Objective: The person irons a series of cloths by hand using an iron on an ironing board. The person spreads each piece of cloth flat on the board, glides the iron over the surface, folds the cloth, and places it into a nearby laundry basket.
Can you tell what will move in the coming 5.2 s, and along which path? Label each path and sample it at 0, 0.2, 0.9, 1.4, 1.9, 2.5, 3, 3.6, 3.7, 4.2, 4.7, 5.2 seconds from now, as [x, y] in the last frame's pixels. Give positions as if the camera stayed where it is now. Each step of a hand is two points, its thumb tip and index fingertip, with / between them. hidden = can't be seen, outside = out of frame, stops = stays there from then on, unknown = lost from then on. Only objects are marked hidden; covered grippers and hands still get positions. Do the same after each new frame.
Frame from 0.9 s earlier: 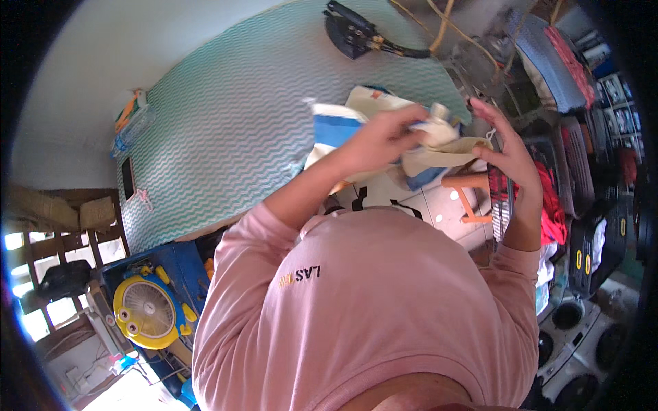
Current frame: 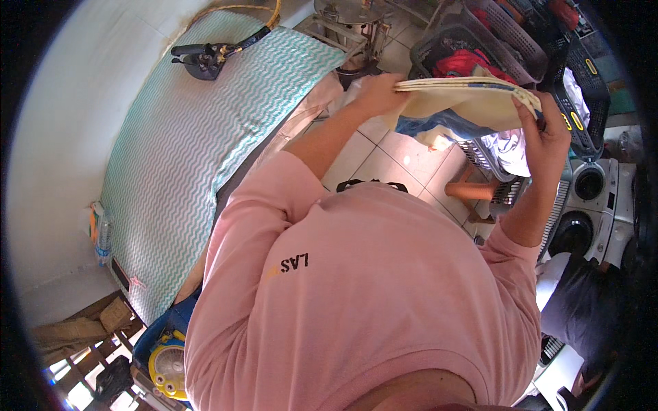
cream and blue striped cloth: [463, 108] [446, 120] [388, 86] [214, 130] [51, 204] [163, 164] [172, 165] [108, 139] [126, 136] [194, 152] [189, 153] [189, 155]
black iron: [203, 61] [203, 61] [203, 61] [203, 61] [203, 61] [203, 61] [203, 61] [203, 61] [203, 61] [203, 61] [212, 55] [171, 77]
left hand: [409, 96]/[404, 83] [373, 97]/[367, 85] [337, 160]/[333, 152] [108, 166]/[108, 160] [27, 233]/[21, 235] [119, 214]/[131, 203] [152, 215]/[160, 209] [90, 207]/[92, 199] [119, 204]/[121, 197] [157, 187]/[165, 185] [174, 199]/[179, 200] [159, 189]/[162, 188]
right hand: [519, 105]/[524, 93] [525, 109]/[528, 103] [458, 147]/[454, 139] outside [95, 16]/[98, 10] [172, 83]/[172, 89] [200, 113]/[203, 116] [136, 68]/[134, 73] [159, 78]/[158, 83] [197, 96]/[201, 98] [196, 51]/[198, 39] [159, 76]/[168, 70]

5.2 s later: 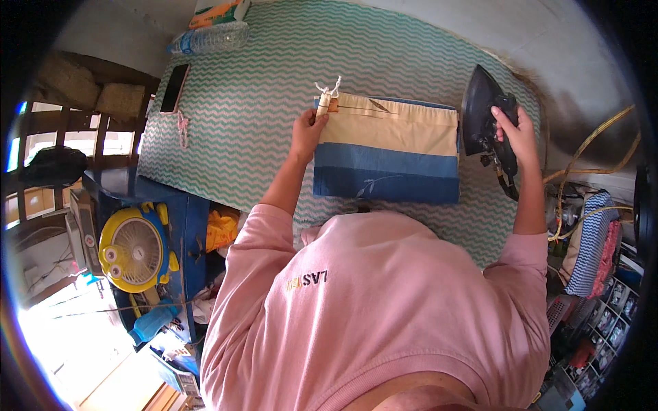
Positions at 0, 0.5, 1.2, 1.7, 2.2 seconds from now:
black iron: [488, 119] [373, 141] [363, 168] [372, 214] [433, 208]
left hand: [326, 115]/[328, 114] [328, 151]/[327, 157] [317, 189]/[315, 192] [313, 170]/[312, 160] [338, 173]/[331, 150]
right hand: [491, 108]/[496, 113] [354, 128]/[366, 119] [344, 147]/[355, 139] [356, 211]/[363, 191] [421, 189]/[431, 178]

